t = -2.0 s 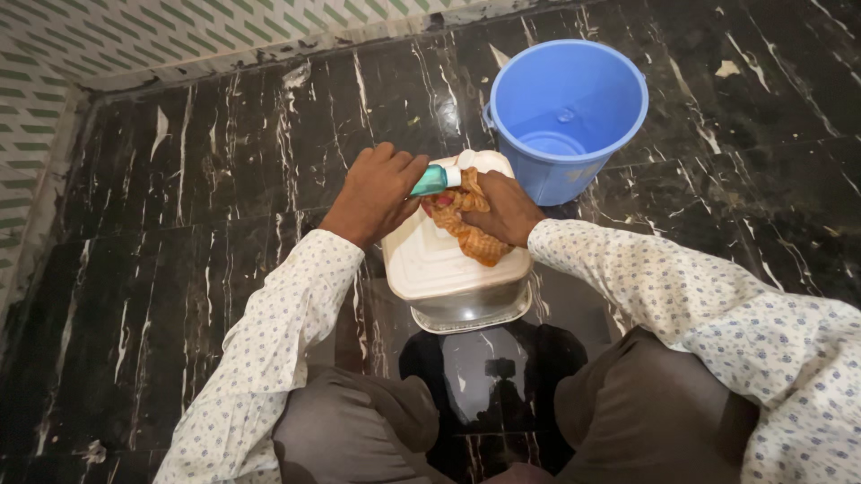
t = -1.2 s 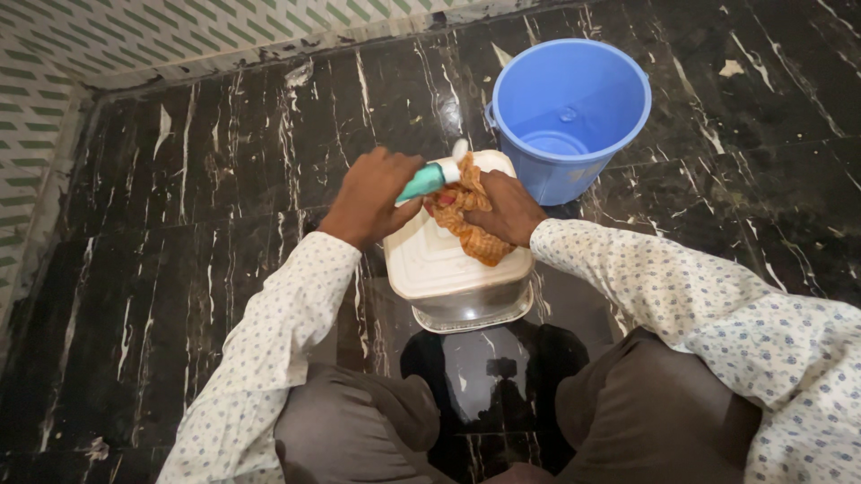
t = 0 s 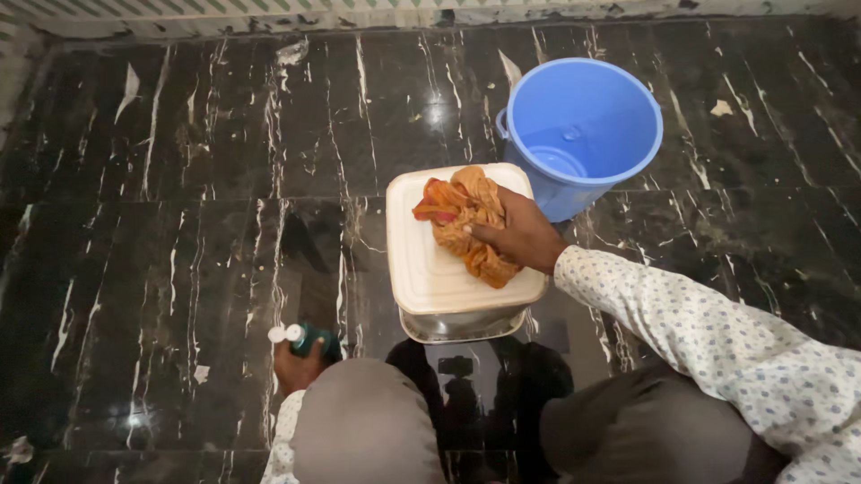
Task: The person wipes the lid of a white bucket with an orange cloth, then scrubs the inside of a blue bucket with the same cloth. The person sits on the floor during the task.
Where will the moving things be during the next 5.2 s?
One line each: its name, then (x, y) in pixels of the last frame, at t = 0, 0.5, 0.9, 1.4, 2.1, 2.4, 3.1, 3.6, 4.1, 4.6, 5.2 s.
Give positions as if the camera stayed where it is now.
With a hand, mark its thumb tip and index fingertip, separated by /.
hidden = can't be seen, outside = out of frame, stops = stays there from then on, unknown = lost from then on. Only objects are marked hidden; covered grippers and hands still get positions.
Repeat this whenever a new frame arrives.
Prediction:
teal bottle with white flip cap: (311, 342) (310, 364) (312, 367) (331, 354) stops
orange cloth: (467, 222) (467, 223) (466, 224) (467, 225) (451, 185) (455, 206) (447, 218) (432, 237) (424, 240) (421, 244) (454, 253)
left hand: (320, 341)/(297, 331) (321, 357)/(296, 350) (317, 377)/(289, 371) (309, 389)/(274, 383) (300, 289)/(284, 265) (397, 175)/(401, 160) (410, 194)/(421, 157) (415, 194)/(412, 158) (399, 183)/(403, 148) (405, 195)/(408, 155) (397, 196)/(409, 155)
right hand: (471, 231)/(467, 199) (467, 233)/(469, 191) (475, 199)/(469, 207) (476, 207)/(471, 209) (473, 224)/(472, 199) (488, 209)/(478, 174) (477, 248)/(457, 226) (470, 277)/(449, 256) (466, 280)/(436, 263) (438, 274)/(419, 263) (489, 278)/(467, 260)

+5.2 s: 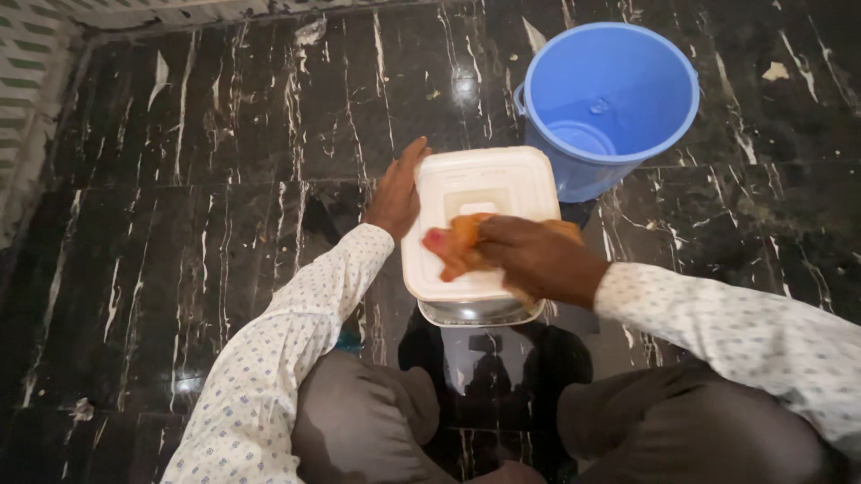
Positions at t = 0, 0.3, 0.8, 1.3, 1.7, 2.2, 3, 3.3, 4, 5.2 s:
orange cloth: (464, 243) (451, 272) (485, 201) (498, 156) (527, 194) (511, 292) (470, 196) (467, 183) (438, 225) (440, 206)
left hand: (408, 184)/(420, 141) (406, 186)/(419, 139) (421, 182)/(426, 140) (411, 189)/(425, 142) (413, 183)/(420, 143) (412, 183)/(420, 139) (414, 183)/(420, 142) (415, 186)/(424, 142) (431, 185)/(431, 144) (437, 194)/(431, 151)
right hand: (501, 269)/(478, 250) (487, 304)/(467, 289) (507, 226)/(490, 220) (525, 187)/(521, 172) (531, 242)/(536, 226) (494, 272)/(496, 271) (497, 249)/(480, 216) (493, 208)/(475, 186) (468, 245)/(459, 236) (463, 212)/(447, 192)

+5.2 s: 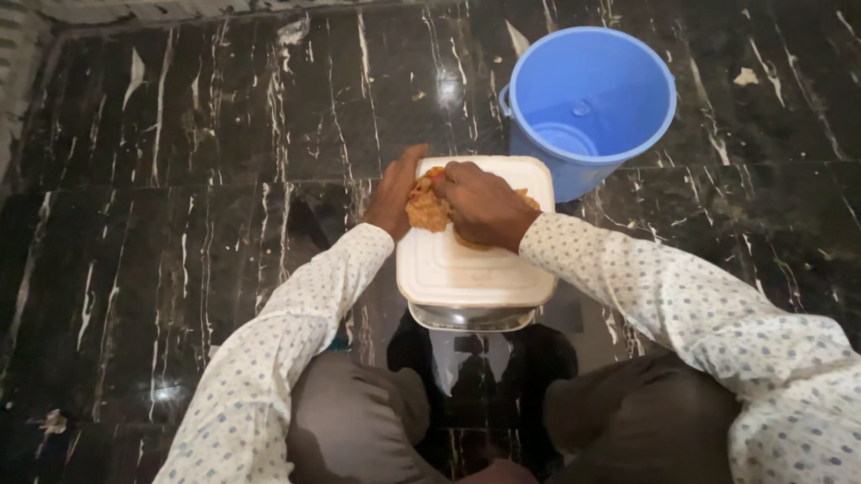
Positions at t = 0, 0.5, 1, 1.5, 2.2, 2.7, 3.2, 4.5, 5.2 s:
orange cloth: (432, 204) (433, 202) (433, 201) (434, 197) (438, 217) (438, 214) (438, 249) (462, 231) (455, 191)
right hand: (455, 210)/(440, 190) (454, 213)/(442, 193) (454, 208)/(440, 191) (452, 205)/(445, 188) (459, 229)/(448, 204) (463, 227)/(454, 208) (456, 262)/(446, 250) (484, 235)/(475, 219) (478, 209)/(470, 189)

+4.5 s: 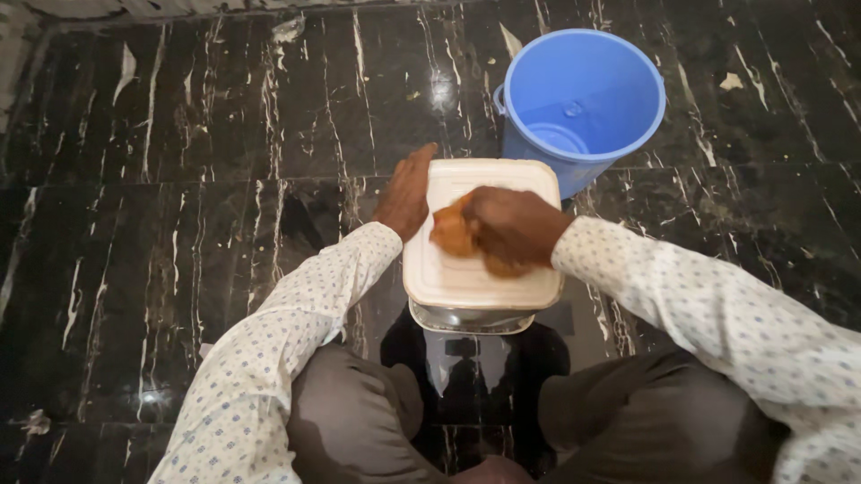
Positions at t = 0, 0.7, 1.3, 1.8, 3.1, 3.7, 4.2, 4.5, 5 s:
orange cloth: (460, 231) (453, 192) (452, 207) (449, 220) (444, 227) (502, 216) (469, 240) (492, 217) (467, 189)
left hand: (418, 187)/(431, 147) (427, 188)/(435, 149) (441, 191)/(436, 151) (443, 198)/(435, 149) (435, 194)/(435, 152) (424, 188)/(443, 166) stops
right hand: (482, 236)/(472, 219) (475, 209)/(467, 189) (477, 244)/(463, 216) (471, 249)/(455, 221) (459, 248)/(444, 231) (525, 229)/(519, 218) (494, 277)/(466, 242) (511, 218)/(508, 199) (487, 209)/(476, 189)

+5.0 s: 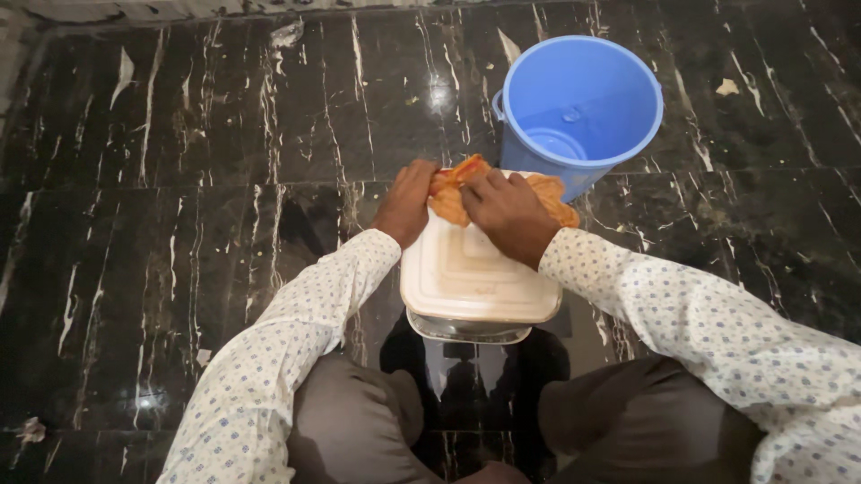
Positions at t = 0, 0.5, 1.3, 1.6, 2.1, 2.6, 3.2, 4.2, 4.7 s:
orange cloth: (464, 192) (528, 200) (487, 232) (465, 224) (460, 219) (514, 266) (479, 231) (470, 233) (470, 232)
right hand: (484, 212)/(473, 193) (527, 257)/(532, 239) (505, 201)/(510, 170) (470, 271)/(465, 220) (474, 257)/(466, 219) (490, 230)/(488, 222) (473, 253)/(469, 223) (464, 254)/(454, 228) (471, 240)/(463, 220)

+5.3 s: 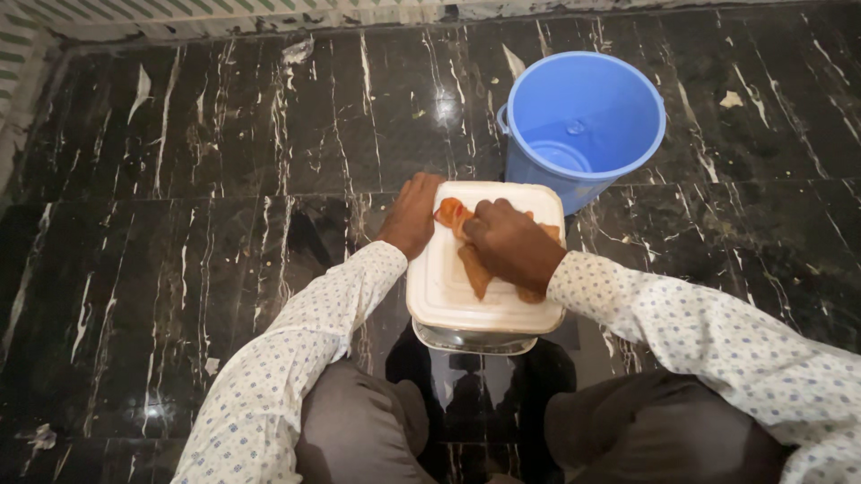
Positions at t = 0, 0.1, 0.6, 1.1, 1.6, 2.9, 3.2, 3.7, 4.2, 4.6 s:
right hand: (474, 253)/(473, 236) (475, 260)/(472, 246) (479, 253)/(477, 240) (483, 246)/(479, 231) (486, 234)/(483, 221) (482, 243)/(485, 232) (484, 242)/(485, 234) (482, 250)/(480, 241) (490, 238)/(486, 222) (485, 247)/(486, 236)

